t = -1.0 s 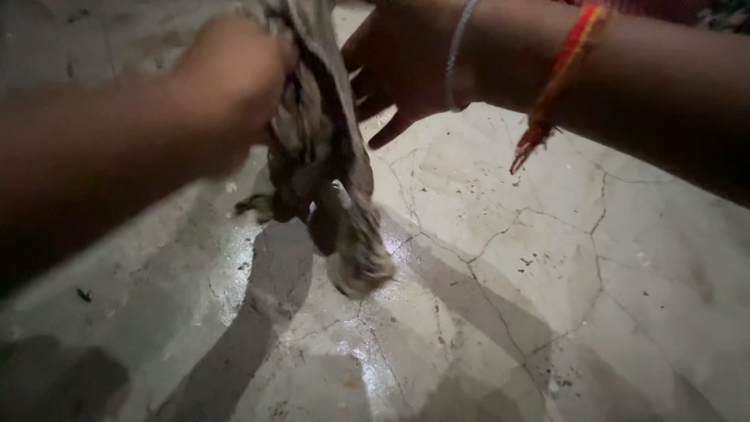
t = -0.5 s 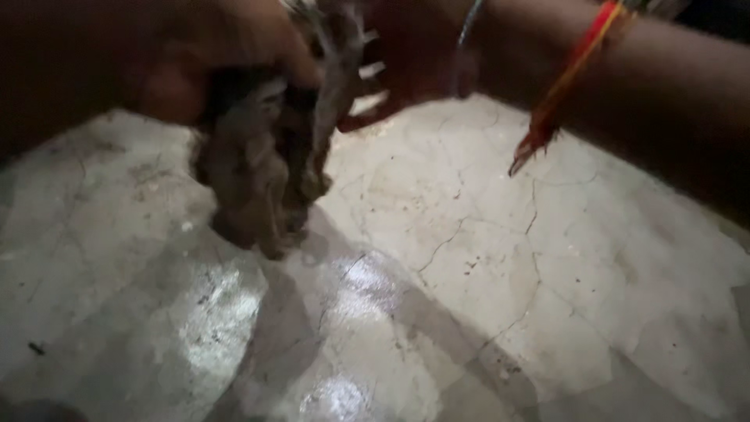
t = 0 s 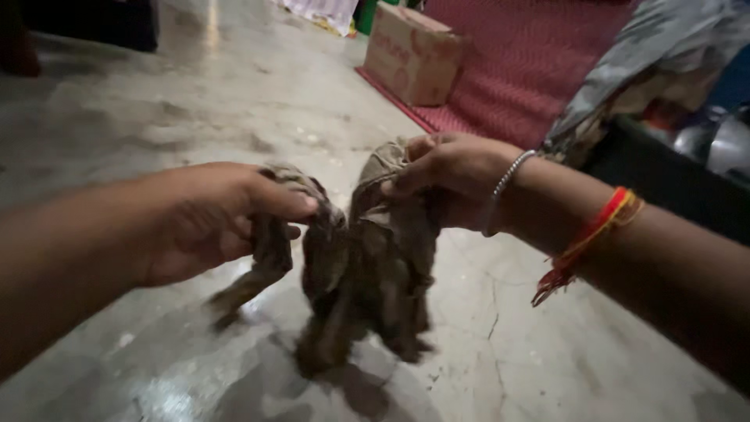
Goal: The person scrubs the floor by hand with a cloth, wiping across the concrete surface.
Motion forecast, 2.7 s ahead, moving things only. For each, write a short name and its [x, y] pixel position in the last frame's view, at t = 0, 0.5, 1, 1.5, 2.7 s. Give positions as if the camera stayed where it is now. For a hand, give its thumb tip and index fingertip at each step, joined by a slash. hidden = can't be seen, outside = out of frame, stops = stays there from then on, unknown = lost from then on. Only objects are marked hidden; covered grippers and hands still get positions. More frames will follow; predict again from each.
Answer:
dirty gray-brown cloth: [357, 252] [335, 61] [281, 285] [282, 268] [239, 260]
left hand: [318, 208]/[318, 218] outside [255, 319]/[243, 269] [282, 330]/[292, 314] [175, 244]/[184, 219]
right hand: [390, 179]/[389, 174] outside [396, 303]/[387, 294] [343, 336]/[337, 295] [183, 300]/[203, 242]

